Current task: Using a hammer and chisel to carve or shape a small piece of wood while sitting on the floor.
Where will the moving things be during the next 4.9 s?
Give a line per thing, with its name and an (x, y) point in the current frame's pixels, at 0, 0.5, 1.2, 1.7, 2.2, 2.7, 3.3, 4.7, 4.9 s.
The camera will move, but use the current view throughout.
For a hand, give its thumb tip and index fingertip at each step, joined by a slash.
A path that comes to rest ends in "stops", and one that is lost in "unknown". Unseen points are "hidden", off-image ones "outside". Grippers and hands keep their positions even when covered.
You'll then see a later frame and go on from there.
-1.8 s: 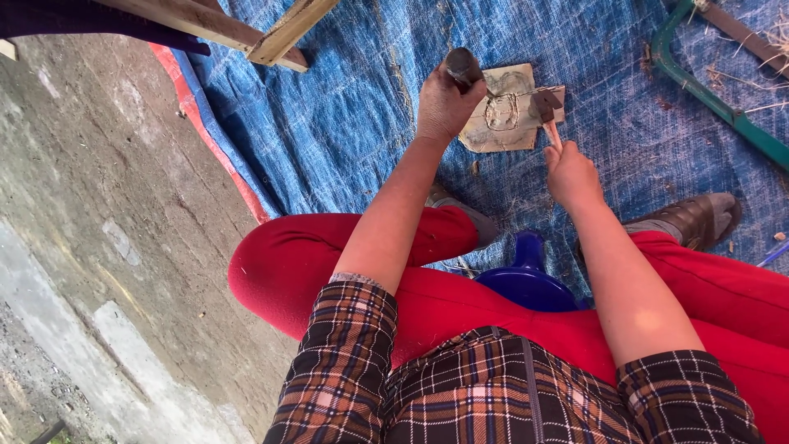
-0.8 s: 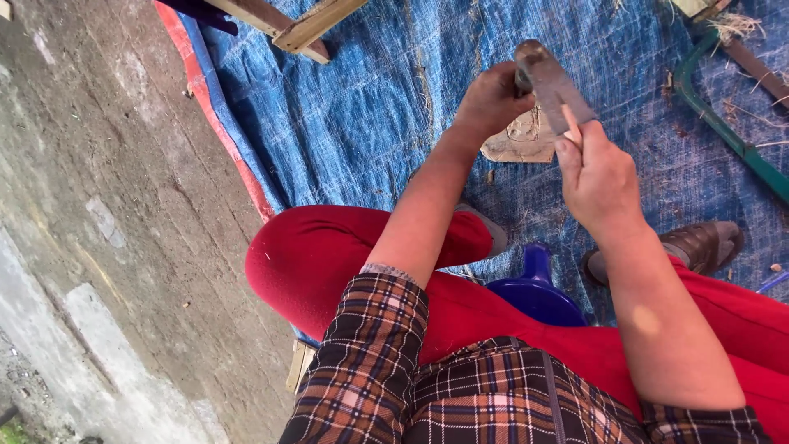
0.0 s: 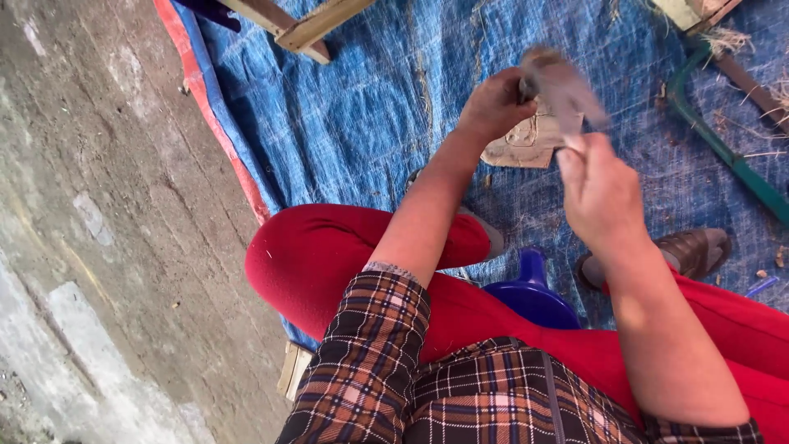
claw hammer: (576, 138) (575, 137) (557, 166) (558, 167) (558, 169) (559, 168) (560, 169) (588, 141) (611, 128)
dark-handled chisel: (526, 88) (530, 90) (507, 81) (514, 66) (516, 73) (519, 76) (522, 79) (532, 85) (531, 85)
left hand: (534, 108)/(536, 81) (529, 110)/(532, 86) (523, 99)/(507, 93) (526, 72)/(509, 61) (532, 84)/(516, 70) (536, 84)/(515, 76) (540, 86)/(515, 76) (546, 95)/(529, 88) (544, 93)/(525, 82)
right hand: (573, 159)/(580, 150) (574, 159)/(578, 149) (557, 176)/(563, 190) (558, 177)/(563, 192) (559, 178)/(563, 192) (559, 178)/(564, 194) (560, 178)/(565, 193) (588, 151)/(588, 152) (607, 141)/(591, 152)

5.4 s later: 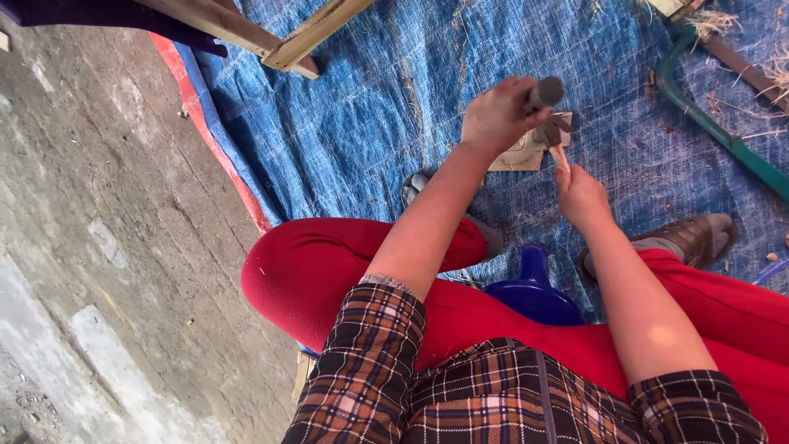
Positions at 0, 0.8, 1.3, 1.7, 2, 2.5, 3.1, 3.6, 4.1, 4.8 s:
claw hammer: (561, 159) (562, 160) (563, 161) (624, 114) (610, 141) (584, 137) (600, 142) (609, 142) (605, 142) (638, 172)
dark-handled chisel: (542, 96) (516, 87) (533, 97) (529, 90) (536, 93) (537, 93) (541, 97) (540, 97) (544, 94) (542, 91)
left hand: (547, 108)/(533, 98) (531, 101)/(521, 99) (541, 108)/(538, 102) stops
right hand: (561, 170)/(566, 183) (561, 169)/(565, 183) (561, 170)/(565, 184) (618, 128)/(598, 143) (600, 155)/(597, 154) (593, 162)/(596, 147) (597, 165)/(599, 170) (603, 169)/(592, 170) (599, 168)/(595, 170) (610, 189)/(606, 172)

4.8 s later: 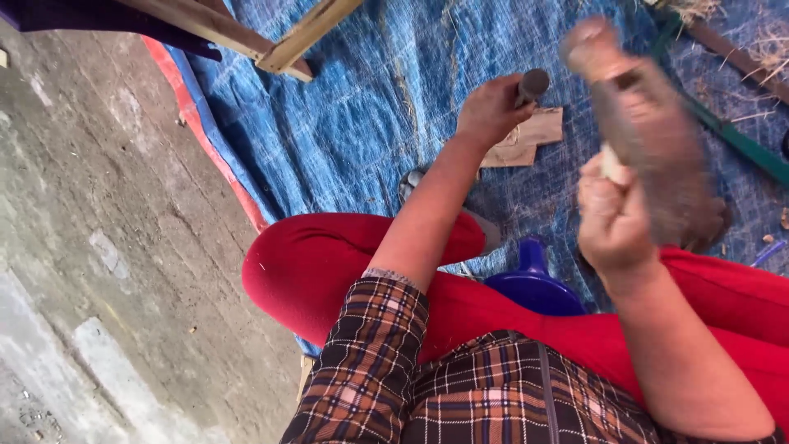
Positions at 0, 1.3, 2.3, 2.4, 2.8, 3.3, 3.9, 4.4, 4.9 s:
claw hammer: (623, 160) (567, 157) (566, 156) (566, 157) (584, 131) (559, 123) (560, 131) (580, 137) (557, 156)
dark-handled chisel: (530, 88) (459, 81) (482, 79) (483, 79) (499, 78) (511, 88) (513, 90) (529, 97) (505, 90)
small carved wood piece: (519, 136) (519, 136) (519, 136) (519, 136) (519, 136) (519, 136) (519, 136) (509, 123) (517, 133)
left hand: (529, 108)/(528, 95) (468, 83)/(458, 87) (501, 89)/(484, 94) (503, 89)/(486, 93) (516, 94)/(502, 89) (526, 96)/(507, 94) (527, 98)/(506, 91) (533, 106)/(531, 92) (517, 105)/(510, 94)
right hand: (596, 178)/(591, 162) (564, 170)/(565, 188) (564, 171)/(568, 185) (564, 171)/(567, 185) (585, 147)/(579, 158) (557, 142)/(562, 142) (559, 146)/(559, 141) (579, 153)/(578, 166) (554, 167)/(560, 180)

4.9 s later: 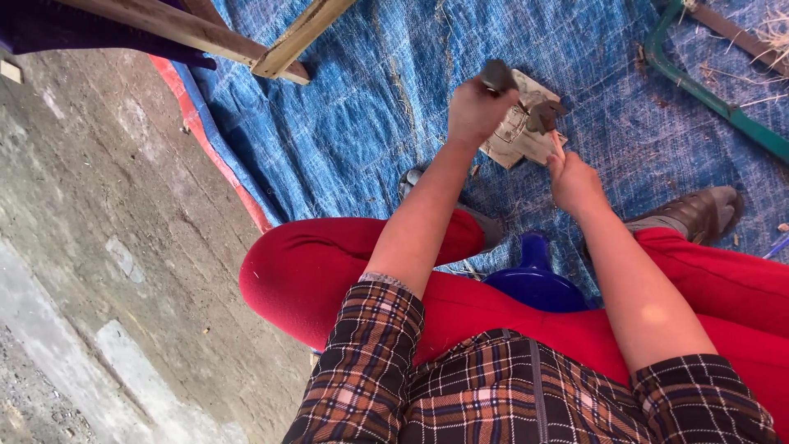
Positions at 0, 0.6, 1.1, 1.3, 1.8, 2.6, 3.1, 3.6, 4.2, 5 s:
claw hammer: (556, 147) (555, 148) (555, 146) (556, 147) (557, 146) (555, 147) (588, 132) (593, 137) (550, 123) (573, 132)
dark-handled chisel: (499, 81) (473, 46) (491, 76) (489, 76) (484, 80) (491, 79) (495, 76) (507, 87) (512, 89) (522, 100)
small carved wood piece: (515, 122) (515, 122) (515, 122) (515, 122) (515, 122) (515, 122) (515, 122) (515, 122) (515, 122) (492, 123)
left hand: (511, 97)/(505, 85) (490, 50)/(477, 51) (509, 88)/(491, 76) (512, 85)/(487, 81) (507, 80)/(484, 79) (509, 86)/(495, 75) (513, 86)/(498, 72) (519, 95)/(504, 81) (525, 105)/(508, 92) (523, 120)/(527, 97)
right hand: (553, 158)/(561, 171) (554, 160)/(561, 173) (553, 159)/(561, 171) (553, 159)/(562, 171) (553, 158)/(563, 173) (553, 160)/(561, 172) (570, 147)/(567, 124) (574, 159)/(573, 141) (551, 152)/(565, 146) (573, 151)/(579, 157)

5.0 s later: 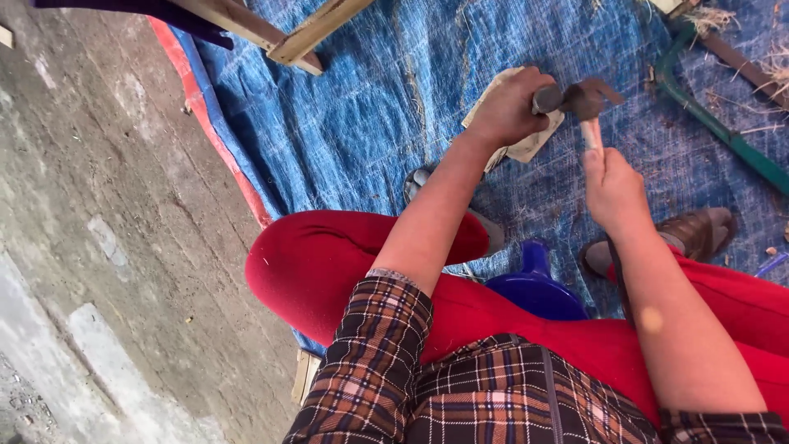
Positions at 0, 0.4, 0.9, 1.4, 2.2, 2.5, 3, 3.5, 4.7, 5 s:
claw hammer: (593, 137) (569, 140) (567, 144) (570, 113) (564, 139) (567, 140) (578, 130) (590, 152) (682, 212) (603, 158)
dark-handled chisel: (545, 101) (539, 100) (516, 83) (598, 154) (511, 106) (515, 107) (528, 113) (539, 114) (546, 110) (546, 115)
small carved wood piece: (514, 121) (519, 137) (520, 127) (520, 127) (528, 129) (522, 131) stops
left hand: (543, 121)/(551, 98) (535, 127)/(552, 96) (519, 104)/(530, 73) (590, 156)/(601, 137) (515, 116)/(526, 94) (517, 119)/(528, 96) (535, 130)/(540, 101) (540, 127)/(542, 99) stops
right hand: (592, 155)/(596, 163) (568, 154)/(574, 167) (565, 156)/(573, 171) (569, 154)/(575, 164) (565, 152)/(567, 161) (566, 151)/(569, 162) (576, 146)/(577, 161) (590, 174)/(596, 176) (649, 233)/(628, 202) (594, 181)/(603, 175)

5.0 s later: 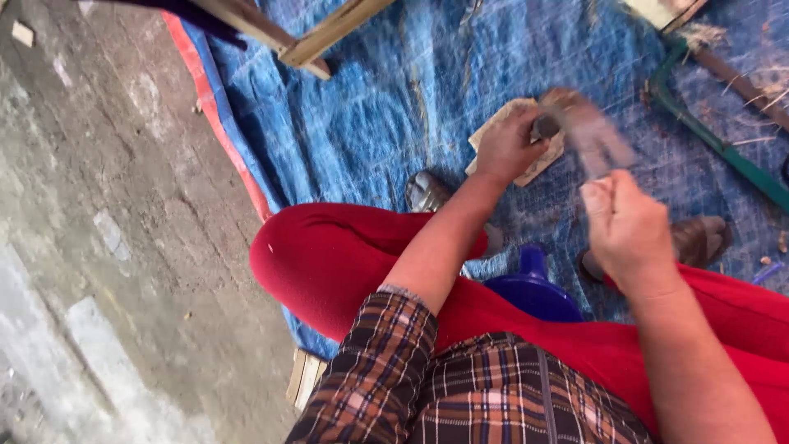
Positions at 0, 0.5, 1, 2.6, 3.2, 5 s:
claw hammer: (599, 170) (626, 161) (601, 164) (683, 420) outside (741, 331)
dark-handled chisel: (544, 127) (547, 122) (540, 117) (488, 100) (502, 116) (479, 142)
left hand: (540, 144)/(542, 115) (543, 143)/(544, 113) (542, 142)/(543, 116) (505, 104)/(485, 102) (519, 121)/(496, 120) (495, 153)/(491, 129)
right hand: (591, 193)/(599, 187) (616, 192)/(621, 187) (590, 196)/(598, 178) (784, 345)/(743, 309) outside outside

